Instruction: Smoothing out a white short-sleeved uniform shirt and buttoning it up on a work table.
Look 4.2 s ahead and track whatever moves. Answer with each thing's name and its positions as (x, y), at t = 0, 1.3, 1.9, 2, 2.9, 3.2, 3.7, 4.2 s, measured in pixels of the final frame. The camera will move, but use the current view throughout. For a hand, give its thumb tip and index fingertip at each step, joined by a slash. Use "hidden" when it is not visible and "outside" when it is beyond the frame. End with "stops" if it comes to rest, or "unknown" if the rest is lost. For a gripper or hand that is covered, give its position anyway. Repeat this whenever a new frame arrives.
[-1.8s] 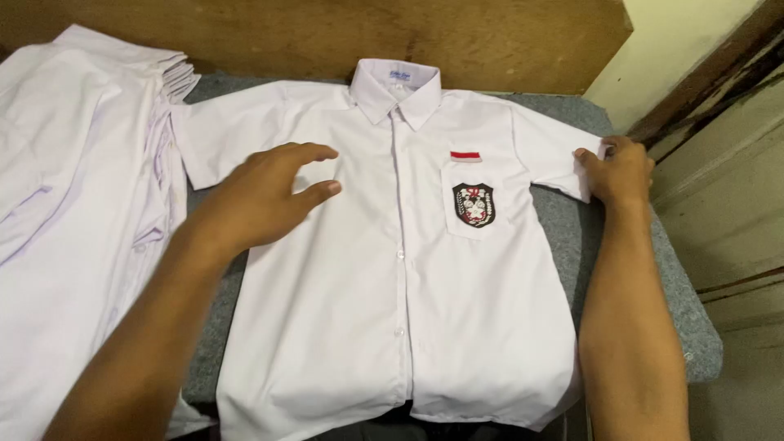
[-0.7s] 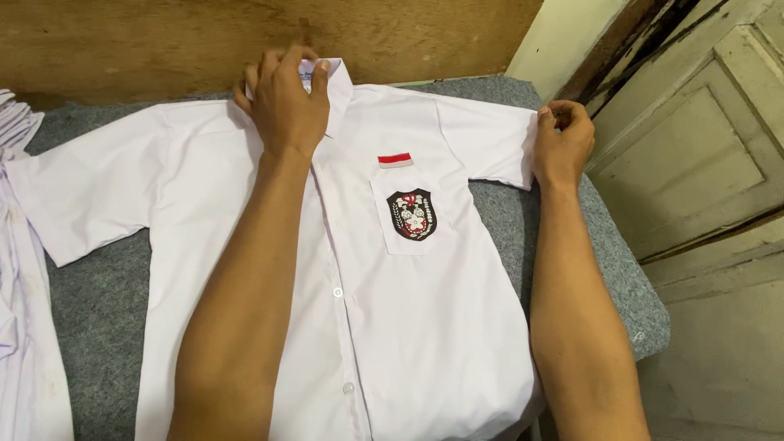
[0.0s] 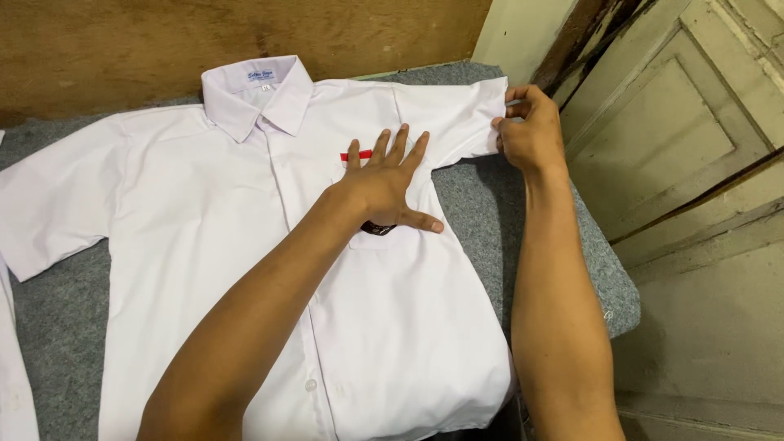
white short-sleeved uniform shirt with badge: (298, 257) (297, 262) (298, 259) (298, 259) (291, 263) (289, 265) (273, 283) (273, 283)
left hand: (442, 236)/(424, 137) (393, 150)/(372, 121) (105, 198)/(80, 171) (113, 198)/(88, 165) (301, 293)/(289, 288) (300, 290)/(289, 286) unknown
right hand: (496, 121)/(502, 100) (476, 133)/(504, 106) (408, 156)/(410, 135) (409, 159)/(412, 135) (410, 152)/(414, 135) stops

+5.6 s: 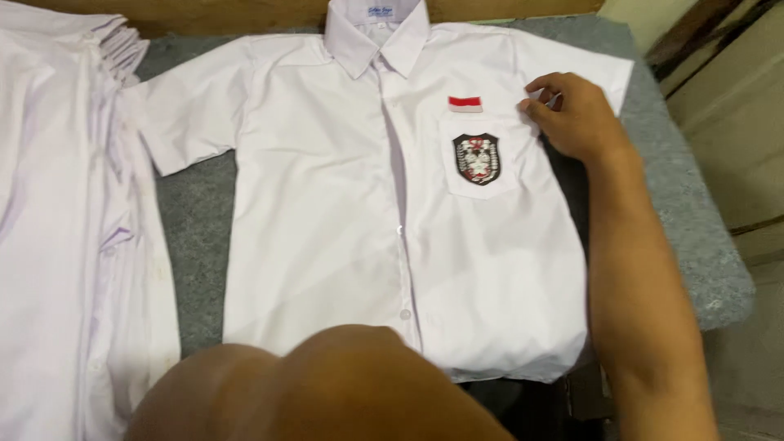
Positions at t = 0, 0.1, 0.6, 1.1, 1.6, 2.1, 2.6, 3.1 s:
white short-sleeved uniform shirt with badge: (397, 202) (397, 202) (397, 202) (395, 216) (399, 219) stops
left hand: (21, 284)/(68, 280) (62, 268)/(105, 267) (395, 168)/(394, 161) (407, 212)/(408, 217) (433, 283)/(430, 283) (428, 292)/(415, 304) (420, 279)/(407, 284) (438, 260)/(403, 247)
right hand: (523, 108)/(526, 99) (523, 109)/(524, 101) (521, 111)/(524, 96) (478, 118)/(469, 107) (505, 201)/(499, 181) (582, 383)/(604, 353) (590, 391)/(575, 390) (588, 385)/(575, 386)

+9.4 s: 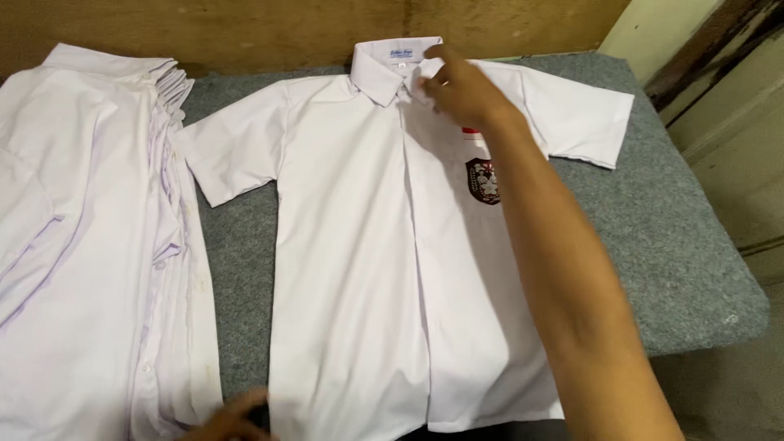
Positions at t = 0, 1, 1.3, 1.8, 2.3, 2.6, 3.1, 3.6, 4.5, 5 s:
white short-sleeved uniform shirt with badge: (410, 239) (415, 217) (416, 218) (419, 216) (417, 214) (418, 212) (417, 210) (414, 211) (414, 209) (414, 202)
right hand: (430, 81)/(432, 53) (516, 57)/(513, 68) (519, 54)/(519, 69) (531, 53)/(522, 61) (487, 58)/(482, 60) (467, 63)/(462, 54) (467, 54)/(465, 57) (462, 69)/(459, 67) (476, 41)/(492, 64) (556, 21)/(586, 64)

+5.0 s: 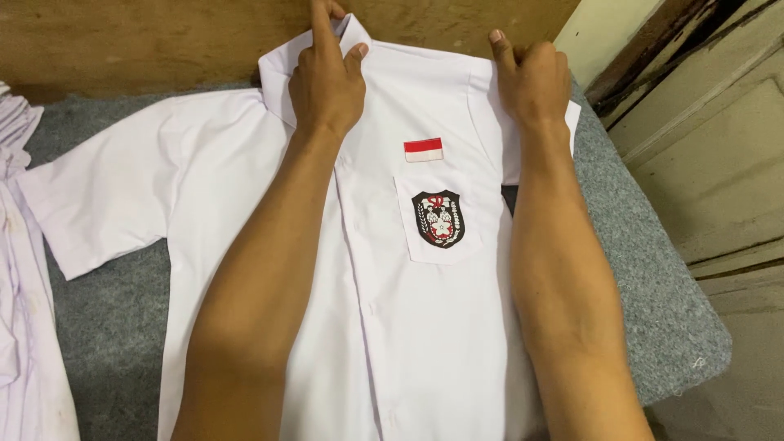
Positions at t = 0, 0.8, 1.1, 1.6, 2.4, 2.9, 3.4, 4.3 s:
white short-sleeved uniform shirt with badge: (349, 255) (354, 260) (356, 267) (354, 274) stops
left hand: (357, 51)/(343, 27) (389, 79)/(358, 39) (417, 102)/(402, 36) (465, 168)/(437, 104) (457, 160)/(438, 98) (130, 159)/(113, 124) (99, 169)/(74, 132) (283, 209)/(281, 168)
right hand: (496, 36)/(530, 84) (455, 101)/(452, 91) (467, 104)/(465, 79) (496, 88)/(524, 56) (529, 125)/(544, 103) (527, 131)/(546, 103) (532, 130)/(546, 102) (535, 135)/(544, 106)

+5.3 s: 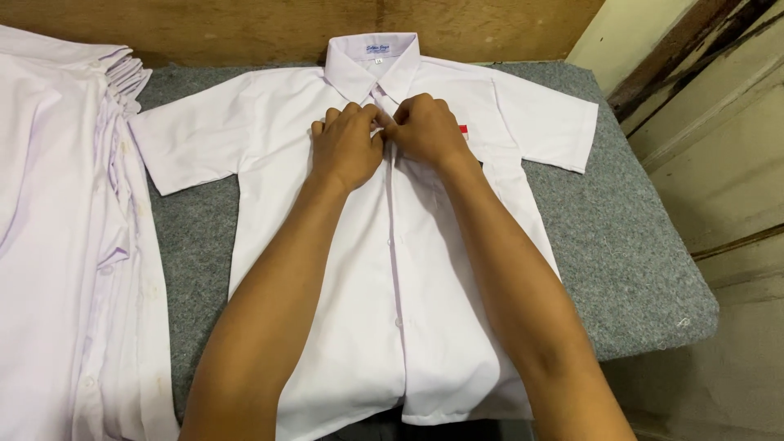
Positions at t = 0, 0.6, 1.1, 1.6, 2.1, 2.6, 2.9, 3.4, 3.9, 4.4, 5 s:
left hand: (379, 135)/(384, 129) (381, 135)/(387, 123) (376, 131)/(384, 124) (375, 127)/(376, 120) (374, 126)/(377, 125) (366, 131)/(381, 115) (366, 132)/(379, 109) (379, 123)/(382, 127) stops
right hand: (386, 128)/(395, 129) (391, 126)/(398, 122) (404, 133)/(395, 128) (396, 123)/(391, 123) (396, 123)/(388, 123) (396, 130)/(384, 131) (395, 128)/(390, 129) (397, 121)/(395, 131) (394, 123)/(389, 129) (397, 125)/(389, 127) (385, 138)/(384, 126)

